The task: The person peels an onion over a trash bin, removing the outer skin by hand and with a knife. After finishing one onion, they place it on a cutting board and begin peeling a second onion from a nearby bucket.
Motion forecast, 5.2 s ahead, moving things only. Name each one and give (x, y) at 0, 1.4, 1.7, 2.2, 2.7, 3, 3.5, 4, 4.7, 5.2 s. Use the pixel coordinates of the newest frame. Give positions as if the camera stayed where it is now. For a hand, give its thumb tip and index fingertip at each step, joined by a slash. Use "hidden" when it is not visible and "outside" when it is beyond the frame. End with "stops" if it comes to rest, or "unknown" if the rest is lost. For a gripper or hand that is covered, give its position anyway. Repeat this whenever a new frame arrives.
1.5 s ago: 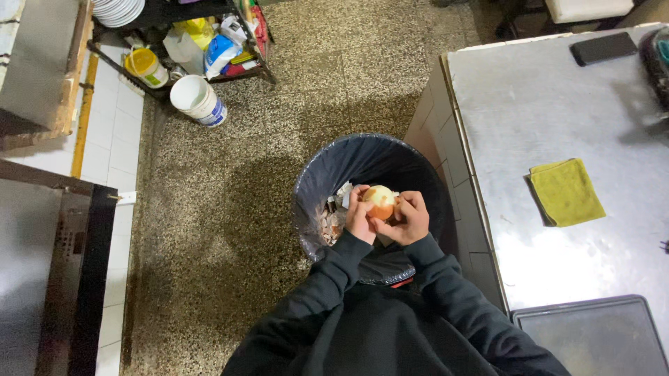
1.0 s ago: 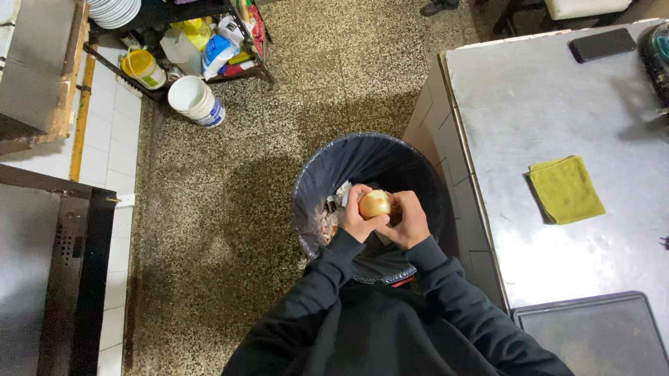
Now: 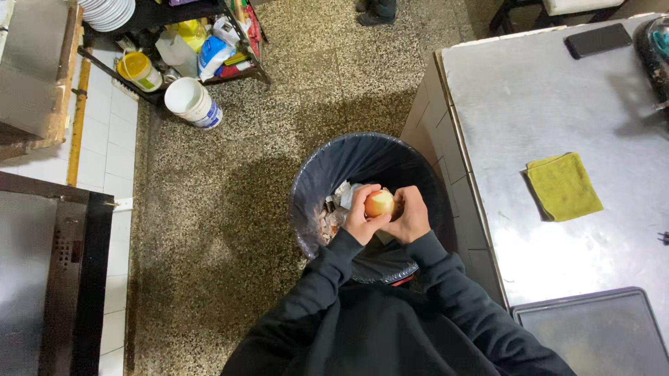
partly peeled yellow onion: (379, 204) (366, 202) (369, 202) (374, 206) (372, 208) (371, 208) (375, 208) (367, 200) (376, 200) (384, 203)
left hand: (392, 215)/(379, 185) (373, 205)/(364, 183) (372, 217)/(364, 183) (384, 226)/(375, 189) (386, 225)/(374, 190) (387, 226)/(374, 191) (388, 219)/(376, 188) (371, 200)/(368, 181) (394, 218)/(377, 181) (391, 220)/(387, 186)
right hand: (375, 217)/(396, 198) (392, 222)/(394, 217) (393, 220)/(392, 210) (377, 221)/(391, 201) (381, 211)/(387, 206) (388, 207)/(388, 206) (397, 212)/(396, 215) (400, 214)/(398, 215) (389, 207)/(393, 198) (390, 211)/(398, 207)

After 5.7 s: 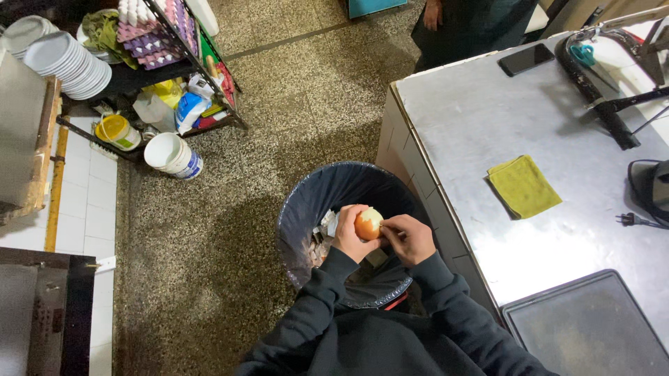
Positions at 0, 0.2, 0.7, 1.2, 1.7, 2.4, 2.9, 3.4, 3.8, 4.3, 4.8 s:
partly peeled yellow onion: (368, 223) (367, 224) (371, 226) (369, 224) (362, 222) (359, 226) (350, 226) (369, 233) (470, 320) outside (503, 335)
left hand: (382, 242)/(366, 208) (382, 240)/(366, 209) (383, 237)/(369, 211) (386, 239)/(365, 208) (381, 236)/(352, 203) (374, 239)/(355, 211) (354, 222)/(347, 210) (375, 230)/(363, 218) (477, 326)/(475, 302) outside (509, 360)/(500, 309)
right hand: (384, 225)/(382, 222) (382, 226)/(381, 225) (383, 230)/(385, 229) (393, 236)/(393, 237) (391, 224)/(386, 217) (373, 230)/(376, 232) (378, 248)/(379, 238) (392, 271)/(397, 256) outside outside outside

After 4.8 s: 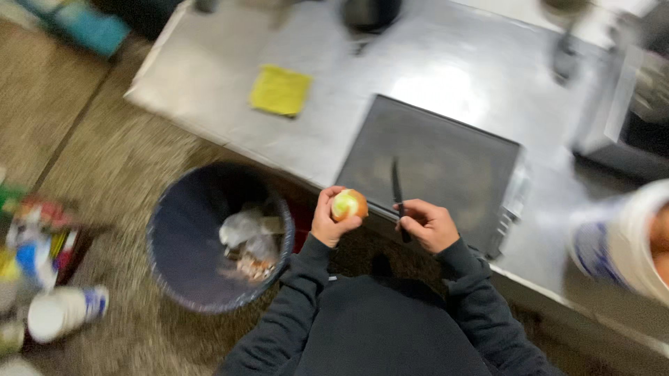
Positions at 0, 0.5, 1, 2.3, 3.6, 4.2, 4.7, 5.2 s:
partly peeled yellow onion: (349, 206) (217, 244) (190, 252) (200, 229) (181, 235) (183, 236) (188, 235) (175, 232)
small black-handled paring knife: (399, 201) (249, 206) (194, 237) (192, 220) (194, 216) (198, 211) (197, 218) (197, 210)
left hand: (360, 219)/(339, 189) (236, 244)/(207, 229) (210, 250)/(179, 238) (182, 232)/(190, 214) (206, 230)/(162, 228) (209, 235)/(168, 226) (213, 234)/(175, 221) (203, 230)/(158, 224)
right hand: (400, 218)/(397, 214) (270, 216)/(264, 213) (200, 233)/(200, 234) (188, 224)/(211, 213) (190, 229)/(213, 215) (199, 229)/(219, 209) (194, 231)/(216, 211) (187, 229)/(199, 215)

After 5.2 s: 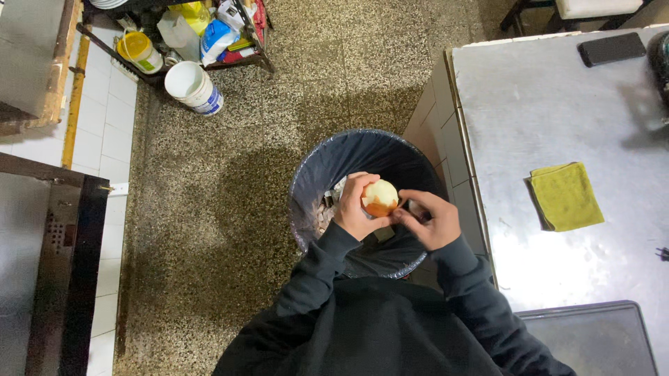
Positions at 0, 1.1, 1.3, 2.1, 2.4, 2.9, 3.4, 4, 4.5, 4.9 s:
partly peeled yellow onion: (379, 198) (377, 195) (377, 196) (366, 189) (375, 192) (379, 196) stops
small black-handled paring knife: (414, 208) (411, 191) (411, 193) (418, 202) (415, 199) (404, 193) (396, 192) (402, 200) (406, 210) (408, 210)
left hand: (397, 222)/(377, 179) (397, 215)/(372, 177) (399, 218)/(373, 177) (358, 183)/(358, 174) (379, 202)/(367, 173) (374, 197)/(368, 179) (373, 196)/(368, 178) (384, 195)/(379, 179) (380, 189)/(379, 179) (376, 185)/(375, 175)
right hand: (391, 210)/(409, 212) (387, 203)/(392, 193) (391, 197)/(394, 195) (396, 212)/(396, 211) (405, 209)/(409, 208) (382, 213)/(396, 194) (382, 216)/(398, 198) (388, 217)/(401, 199) (403, 205)/(396, 198) (402, 205)/(394, 204)

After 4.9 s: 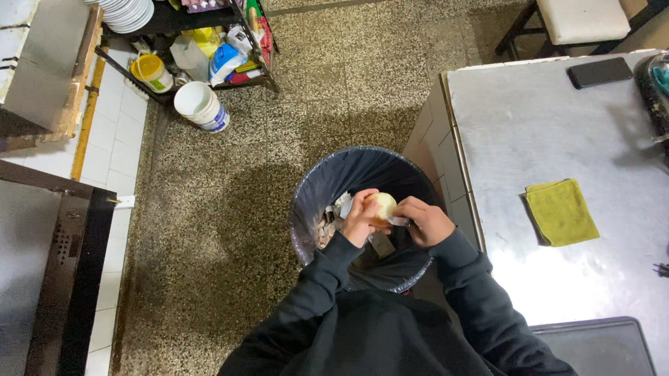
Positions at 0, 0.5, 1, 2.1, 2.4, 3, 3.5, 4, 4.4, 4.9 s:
partly peeled yellow onion: (382, 209) (366, 199) (378, 209) (380, 211) (380, 210) (378, 204) (376, 206) (376, 203) stops
small black-handled paring knife: (405, 222) (410, 215) (399, 203) (393, 205) (394, 207) (397, 209) (393, 200) (400, 205) (396, 209) (403, 204)
left hand: (374, 198)/(374, 189) (362, 195)/(360, 184) (370, 209)/(369, 192) (376, 203)/(374, 198) (374, 202)/(373, 199) (372, 199)/(370, 195) (375, 204)/(363, 197) (376, 202)/(370, 191) (386, 204)/(372, 187) (378, 203)/(373, 183)
right hand: (400, 218)/(392, 217) (404, 221)/(404, 215) (380, 223)/(393, 205) (379, 226)/(394, 207) (379, 227)/(394, 210) (380, 222)/(389, 209) (373, 221)/(391, 199) (377, 219)/(391, 201) (377, 221)/(393, 203) (384, 216)/(398, 199)

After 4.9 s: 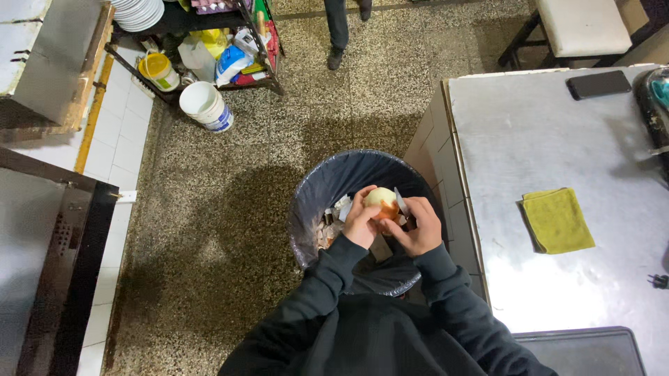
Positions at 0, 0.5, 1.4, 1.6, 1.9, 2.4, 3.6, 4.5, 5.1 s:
partly peeled yellow onion: (382, 205) (384, 207) (387, 213) (387, 214) (382, 210) (382, 215) (389, 220) stops
small black-handled paring knife: (403, 208) (411, 204) (408, 204) (422, 204) (412, 207) (411, 208) (405, 209) (410, 210) (413, 215)
left hand: (378, 206)/(374, 187) (391, 216)/(381, 188) (389, 235)/(389, 191) (392, 237)/(390, 194) (396, 235)/(385, 189) (393, 240)/(387, 192) (399, 244)/(393, 200) (401, 243)/(397, 201) (401, 237)/(393, 200)
right hand: (384, 219)/(398, 203) (382, 223)/(404, 205) (397, 221)/(402, 201) (401, 218)/(404, 210) (398, 222)/(403, 213) (393, 217)/(400, 217) (394, 232)/(406, 220) (396, 230)/(407, 223) (401, 217)/(404, 216)

